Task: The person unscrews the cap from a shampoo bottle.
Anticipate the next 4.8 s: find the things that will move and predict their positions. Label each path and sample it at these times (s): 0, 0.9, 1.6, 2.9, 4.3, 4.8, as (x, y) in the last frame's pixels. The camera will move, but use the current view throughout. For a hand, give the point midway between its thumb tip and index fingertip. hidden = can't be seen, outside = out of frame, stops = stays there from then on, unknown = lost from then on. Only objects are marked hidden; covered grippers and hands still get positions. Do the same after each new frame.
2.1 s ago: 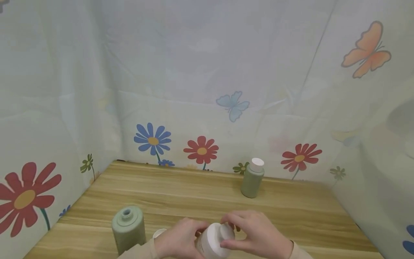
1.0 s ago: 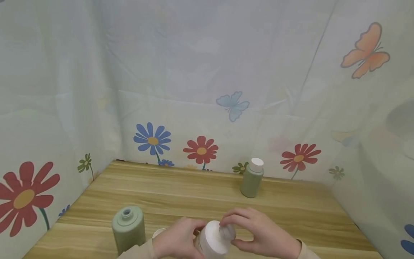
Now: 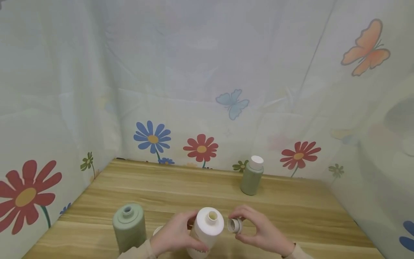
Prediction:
white shampoo bottle: (206, 232) (202, 232) (202, 230) (202, 224) stops
small translucent bottle cap: (235, 225) (232, 247) (232, 247) (233, 250) hidden hidden
left hand: (206, 228) (201, 223) (201, 221) (258, 202) (254, 183) (250, 183)
right hand: (228, 224) (226, 247) (227, 246) (254, 210) (251, 159) (250, 163)

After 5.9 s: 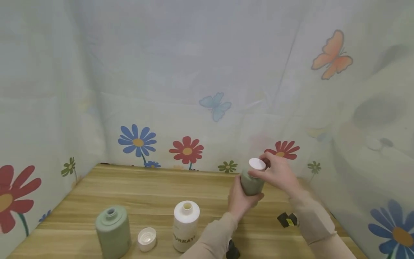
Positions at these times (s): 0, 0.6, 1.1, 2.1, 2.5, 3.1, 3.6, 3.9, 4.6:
slim green shampoo bottle: (252, 183) (248, 220) (225, 243) (216, 251) (212, 249) stops
white screw cap: (257, 166) (255, 193) (239, 223) (230, 232) (226, 228) (226, 229) (224, 230) (224, 228) (225, 232)
left hand: (249, 182) (249, 219) (225, 246) (217, 250) (213, 249) stops
right hand: (248, 167) (246, 192) (232, 227) (225, 239) (223, 233) (223, 235) (224, 239) (223, 228) (226, 237)

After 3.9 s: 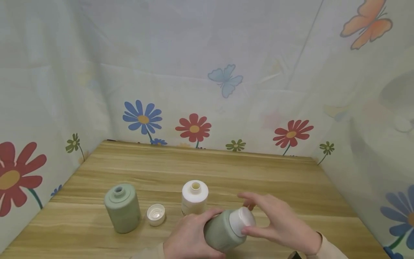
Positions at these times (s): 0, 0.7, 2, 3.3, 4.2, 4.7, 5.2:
white screw cap: (243, 221) (243, 224) (243, 224) (243, 224) (242, 227) stops
right hand: (234, 213) (237, 222) (236, 222) (235, 220) (237, 226) (235, 219) (236, 228)

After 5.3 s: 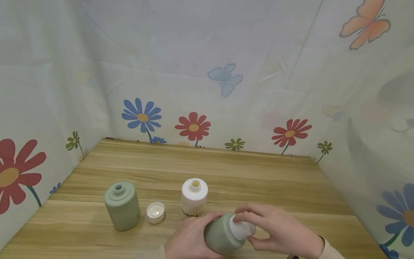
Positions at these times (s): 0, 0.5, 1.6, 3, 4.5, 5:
slim green shampoo bottle: (223, 235) (224, 236) (225, 237) (228, 239) (250, 224) (256, 216)
white screw cap: (243, 227) (244, 228) (245, 227) (249, 230) (282, 208) (287, 206)
left hand: (222, 234) (223, 235) (223, 235) (225, 237) (249, 217) (255, 207)
right hand: (236, 227) (234, 220) (234, 220) (237, 226) (275, 205) (279, 202)

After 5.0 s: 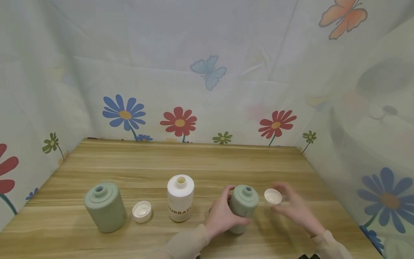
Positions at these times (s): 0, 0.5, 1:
white screw cap: (273, 197) (271, 207) hidden
right hand: (265, 194) (262, 202) unknown

